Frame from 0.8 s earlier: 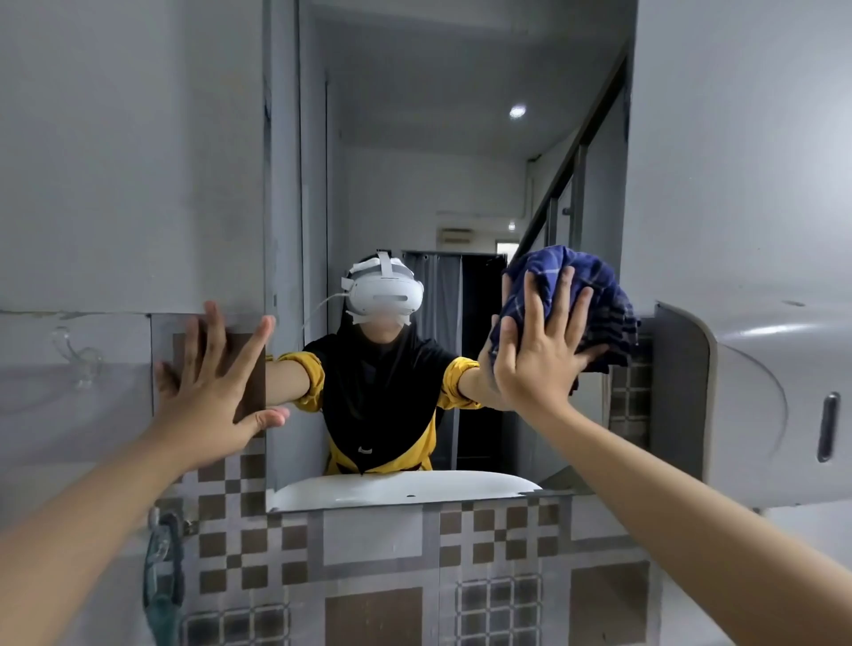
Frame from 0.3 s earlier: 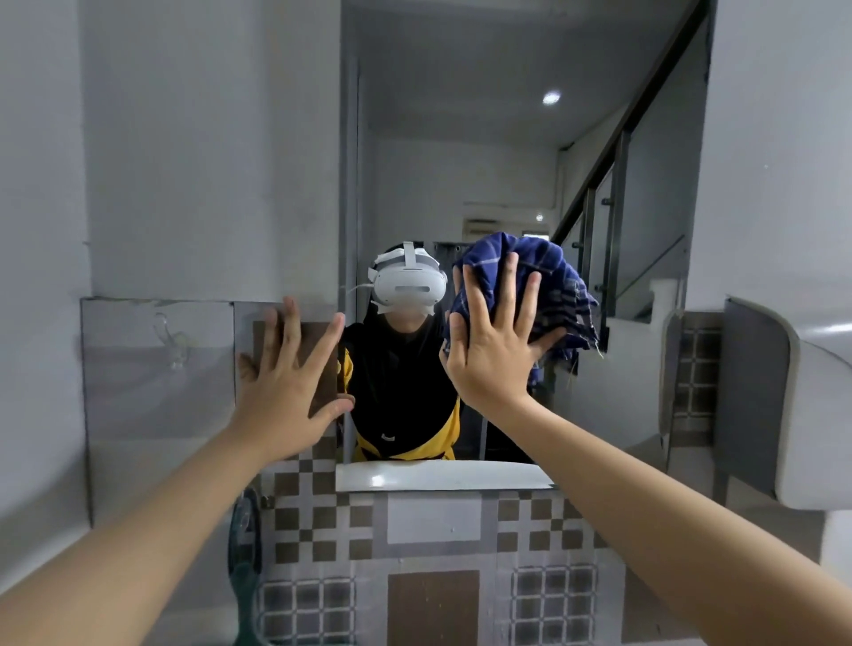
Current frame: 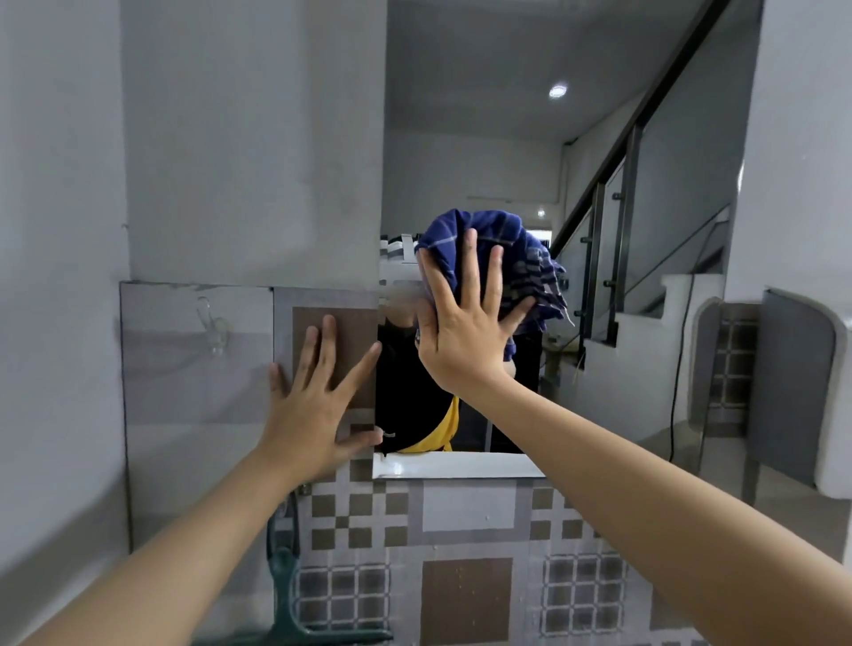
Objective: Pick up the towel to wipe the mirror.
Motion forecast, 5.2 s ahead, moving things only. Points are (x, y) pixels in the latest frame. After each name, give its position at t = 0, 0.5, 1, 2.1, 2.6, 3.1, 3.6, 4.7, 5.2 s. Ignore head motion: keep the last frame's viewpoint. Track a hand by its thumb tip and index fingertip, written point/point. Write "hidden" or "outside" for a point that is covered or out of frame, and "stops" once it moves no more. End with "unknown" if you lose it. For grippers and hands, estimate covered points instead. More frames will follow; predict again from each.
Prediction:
blue plaid towel: (490, 270) (437, 278) (547, 300) (577, 391) (478, 359) (452, 362) (628, 391) (437, 474) (288, 526)
left hand: (389, 434)/(374, 341) (387, 429)/(367, 347) (383, 435)/(368, 354) (380, 436)/(370, 355) (377, 442)/(362, 371) (372, 453)/(369, 384) (373, 452)/(370, 384) (360, 447)/(372, 396) (269, 446)/(299, 460)
right hand: (423, 296)/(423, 249) (396, 336)/(375, 295) (505, 348)/(494, 308) (528, 371)/(574, 340) (416, 372)/(431, 328) (424, 419)/(400, 387) (583, 423)/(588, 385) (393, 486)/(432, 434) (309, 493)/(302, 452)

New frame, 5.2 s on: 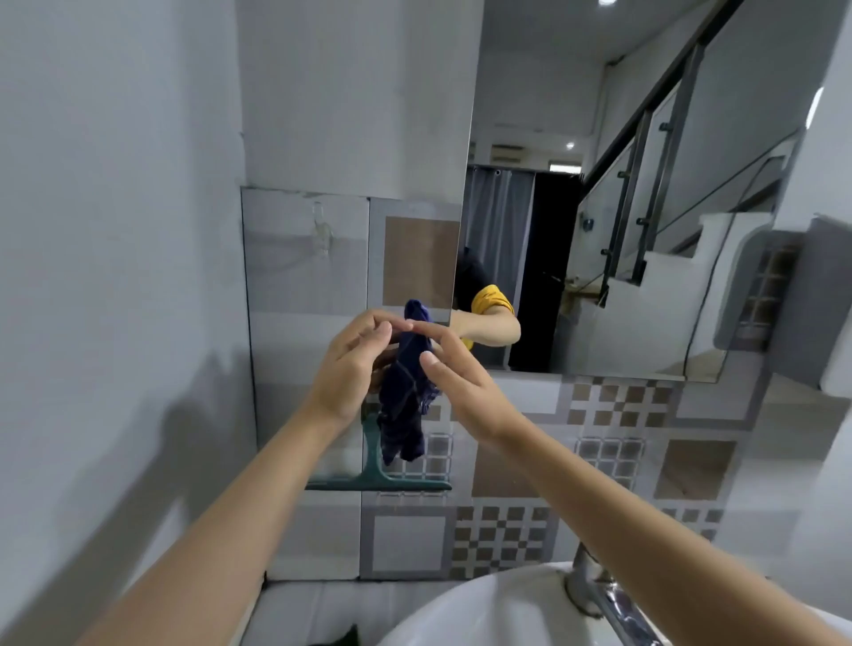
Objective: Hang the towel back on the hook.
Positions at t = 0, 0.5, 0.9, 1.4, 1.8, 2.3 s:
blue plaid towel: (406, 381) (390, 389) (379, 382) (346, 315) (330, 264) (323, 282)
left hand: (391, 322)/(416, 332) (380, 337)/(386, 323) (344, 324)/(373, 314) (325, 252)/(329, 231) (301, 207)/(300, 186) (294, 229)/(301, 208)
right hand: (421, 358)/(408, 332) (412, 342)/(420, 324) (413, 340)/(410, 323) (348, 255)/(351, 235) (320, 210)/(321, 192) (334, 223)/(332, 225)

